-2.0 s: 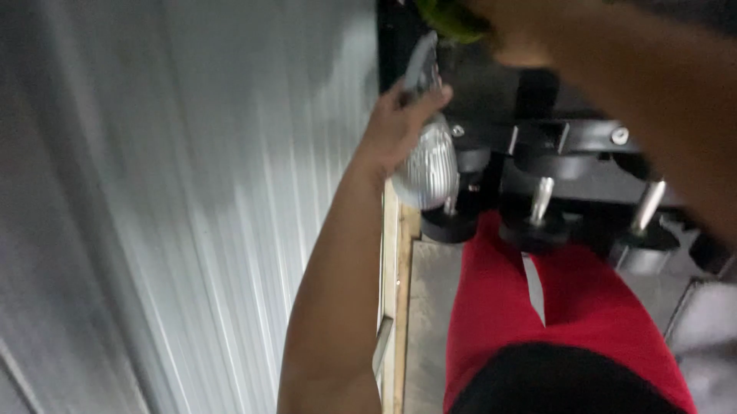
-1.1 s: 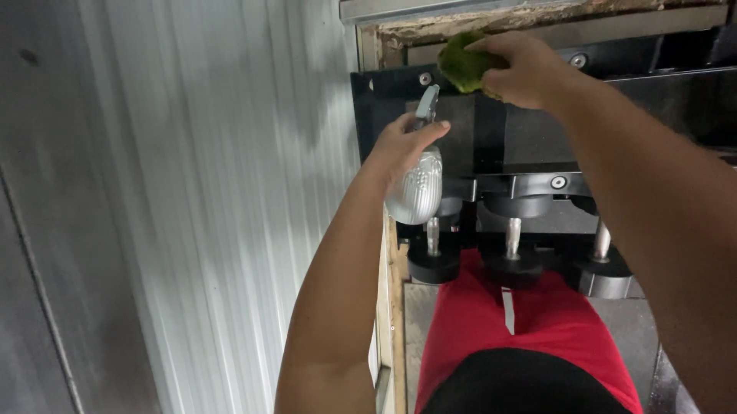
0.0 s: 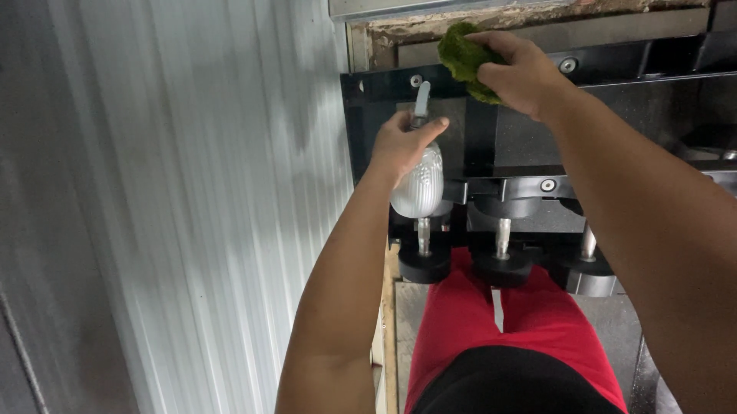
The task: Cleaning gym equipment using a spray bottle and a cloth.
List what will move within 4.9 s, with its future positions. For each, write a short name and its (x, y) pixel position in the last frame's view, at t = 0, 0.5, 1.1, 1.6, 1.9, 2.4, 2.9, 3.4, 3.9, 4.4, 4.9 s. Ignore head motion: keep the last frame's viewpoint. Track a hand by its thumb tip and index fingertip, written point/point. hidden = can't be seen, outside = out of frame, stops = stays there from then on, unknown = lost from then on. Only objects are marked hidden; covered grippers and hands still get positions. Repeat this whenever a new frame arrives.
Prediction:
clear ribbed spray bottle: (418, 168) (421, 166) (382, 187) (388, 195) (398, 198) (426, 193) (472, 193) (480, 220) (515, 265) (472, 272) (431, 270)
green cloth: (468, 61) (468, 60) (390, 83) (376, 82) (434, 78) (491, 69) (593, 57) (585, 62) (538, 149) (495, 163) (450, 198)
left hand: (448, 123)/(427, 121) (450, 124)/(427, 117) (398, 150)/(382, 141) (403, 155)/(389, 146) (415, 159)/(402, 149) (455, 155)/(436, 134) (514, 154)/(490, 132) (514, 182)/(479, 157) (555, 232)/(514, 196) (509, 240)/(480, 210) (460, 247)/(442, 226)
right hand: (483, 73)/(473, 36) (480, 73)/(469, 37) (413, 126)/(401, 92) (415, 127)/(386, 85) (456, 124)/(462, 82) (516, 104)/(515, 81) (591, 93)/(597, 65) (600, 95)/(595, 64) (576, 158)/(535, 140) (530, 172)/(494, 156) (474, 196)/(446, 183)

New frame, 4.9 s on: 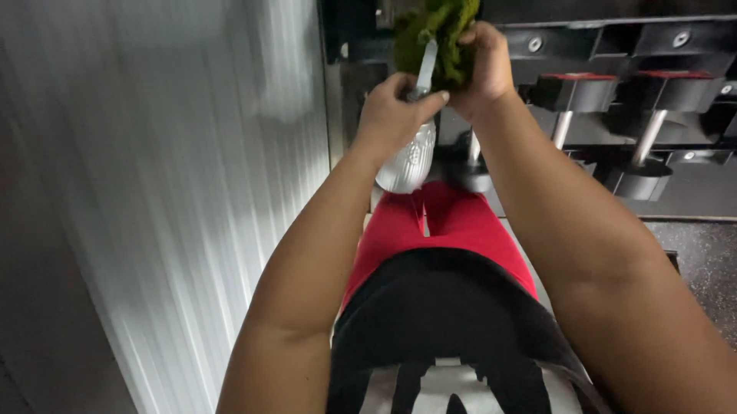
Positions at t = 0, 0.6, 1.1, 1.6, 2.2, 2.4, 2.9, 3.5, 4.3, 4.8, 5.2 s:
clear ribbed spray bottle: (411, 138) (400, 156) (385, 166) (362, 169) (369, 164) (373, 159) (348, 143) (356, 145) (330, 158) (342, 170) (356, 168)
green cloth: (438, 40) (415, 50) (415, 49) (387, 50) (426, 45) (415, 39) outside (365, 11) outside (317, 29) (436, 53)
left hand: (446, 101)/(425, 89) (430, 117)/(412, 103) (411, 132)/(396, 116) (384, 134)/(372, 114) (388, 124)/(376, 107) (391, 117)/(378, 99) (361, 93)/(350, 77) (367, 98)/(358, 83) (331, 118)/(324, 110) (344, 125)/(333, 109) (367, 122)/(355, 107)
right hand: (465, 33)/(434, 23) (441, 46)/(411, 39) (434, 51)/(417, 34) (408, 87)/(391, 66) (427, 80)/(425, 62) (429, 52)/(427, 23) (365, 32)/(355, 8) (378, 26)/(379, 24) (338, 82)/(335, 63) (337, 58)/(326, 43) (441, 84)/(427, 61)

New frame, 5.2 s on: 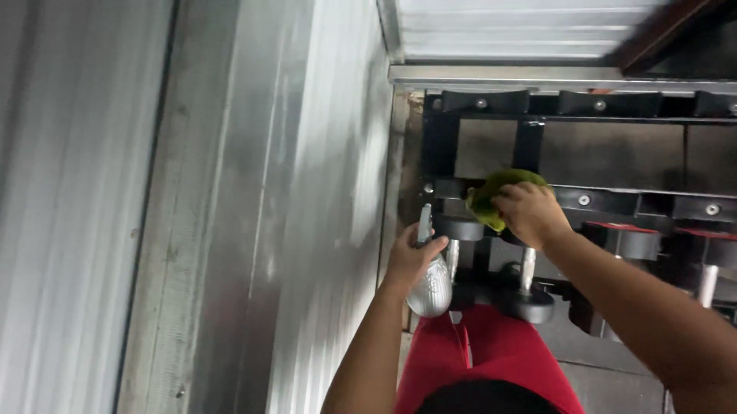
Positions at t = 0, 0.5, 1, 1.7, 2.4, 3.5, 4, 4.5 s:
clear ribbed spray bottle: (428, 276) (434, 282) (429, 276) (479, 243) (487, 252) (484, 271) (480, 273) (464, 278)
green cloth: (500, 195) (471, 195) (438, 188) (524, 128) (517, 146) (626, 199) (605, 200) (517, 253)
left hand: (444, 239)/(431, 227) (454, 249)/(446, 239) (446, 241)/(436, 229) (508, 213)/(495, 203) (518, 220)/(502, 212) (525, 249)/(508, 225) (519, 254)/(503, 239) (500, 254)/(486, 240)
right hand: (504, 218)/(492, 200) (481, 222)/(467, 198) (439, 209)/(433, 189) (517, 157)/(519, 128) (516, 167)/(507, 147) (598, 223)/(612, 201) (588, 218)/(589, 204) (537, 253)/(533, 242)

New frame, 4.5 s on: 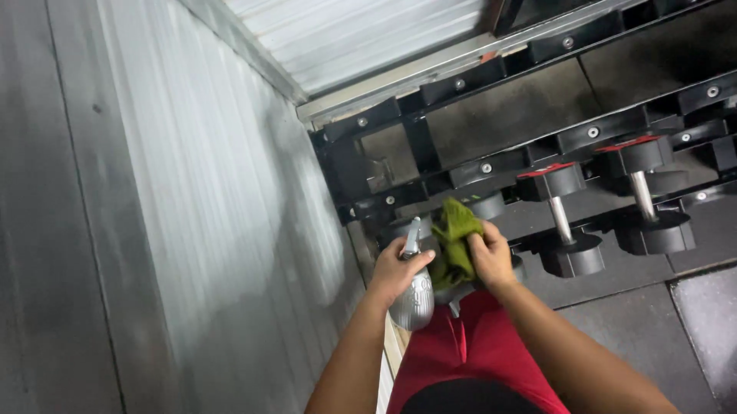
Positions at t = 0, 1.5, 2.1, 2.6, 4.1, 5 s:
clear ribbed spray bottle: (411, 289) (463, 275) (508, 255) (537, 241) (566, 211) (554, 206)
green cloth: (455, 241) (526, 184) (522, 169) (591, 190) (654, 125) (644, 86)
left hand: (431, 254)/(419, 243) (493, 245)/(476, 227) (543, 224)/(520, 210) (575, 208)/(548, 193) (597, 173)/(559, 168) (585, 166)/(546, 153)
right hand: (471, 235)/(464, 226) (531, 202)/(550, 166) (522, 196)/(519, 166) (598, 201)/(606, 171) (652, 152)/(665, 126) (657, 105)/(660, 76)

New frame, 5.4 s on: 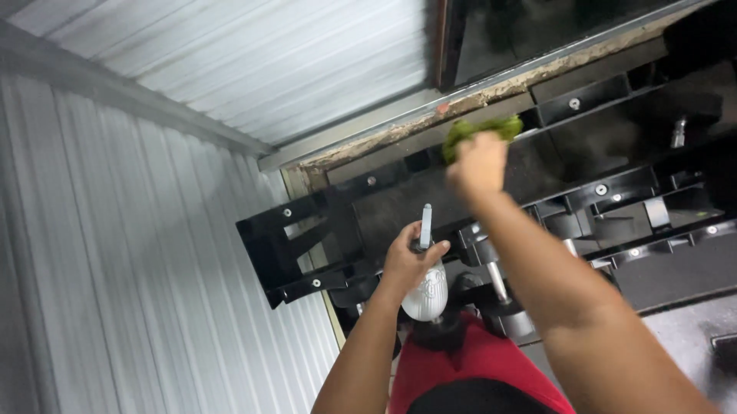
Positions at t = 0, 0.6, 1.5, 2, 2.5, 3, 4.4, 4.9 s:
clear ribbed spray bottle: (425, 279) (435, 264) (459, 221) (432, 239) (409, 253) (392, 269) (365, 283) (446, 263)
green cloth: (478, 136) (433, 152) (498, 126) (465, 140) (407, 137) (414, 158) (377, 178) (438, 144)
left hand: (447, 245)/(427, 225) (457, 230)/(438, 212) (476, 181)/(456, 184) (440, 199)/(427, 196) (414, 215)/(404, 212) (391, 231)/(382, 226) (368, 246)/(363, 240) (451, 222)/(441, 217)
right hand: (457, 164)/(465, 154) (432, 169)/(430, 150) (501, 149)/(494, 125) (483, 157)/(470, 146) (414, 141)/(409, 122) (432, 163)/(425, 148) (395, 200)/(375, 181) (460, 168)/(437, 148)

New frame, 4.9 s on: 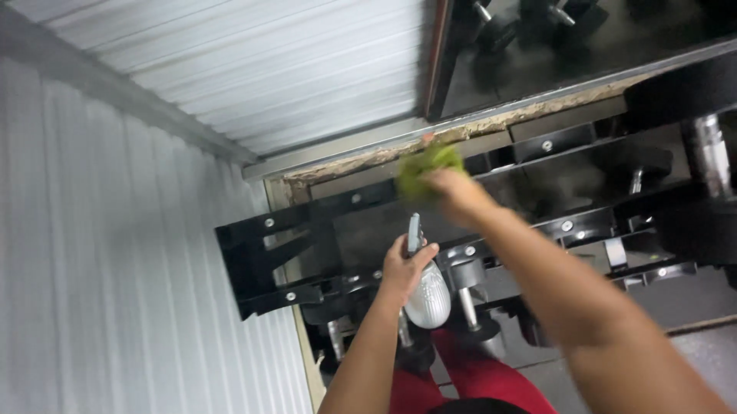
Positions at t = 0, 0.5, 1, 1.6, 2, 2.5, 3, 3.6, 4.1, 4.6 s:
clear ribbed spray bottle: (426, 285) (481, 278) (520, 259) (521, 248) (517, 233) (505, 240) (509, 255) (524, 269) (524, 296) (517, 307)
green cloth: (426, 170) (520, 133) (579, 133) (556, 119) (476, 156) (473, 157) (523, 159) (524, 162) (536, 228) (543, 235)
left hand: (433, 246)/(424, 241) (490, 238)/(476, 230) (540, 222)/(517, 215) (536, 209)/(519, 206) (527, 191)/(505, 196) (518, 201)/(502, 202) (524, 215)/(506, 212) (544, 228)/(527, 226) (553, 263)/(535, 254) (546, 273)/(523, 262)
right hand: (445, 195)/(425, 174) (539, 150)/(534, 141) (576, 159)/(572, 150) (573, 132)/(564, 110) (493, 155)/(482, 144) (502, 161)/(486, 151) (540, 183)/(530, 156) (548, 180)/(538, 153) (531, 264)/(540, 237) (534, 269)/(538, 240)

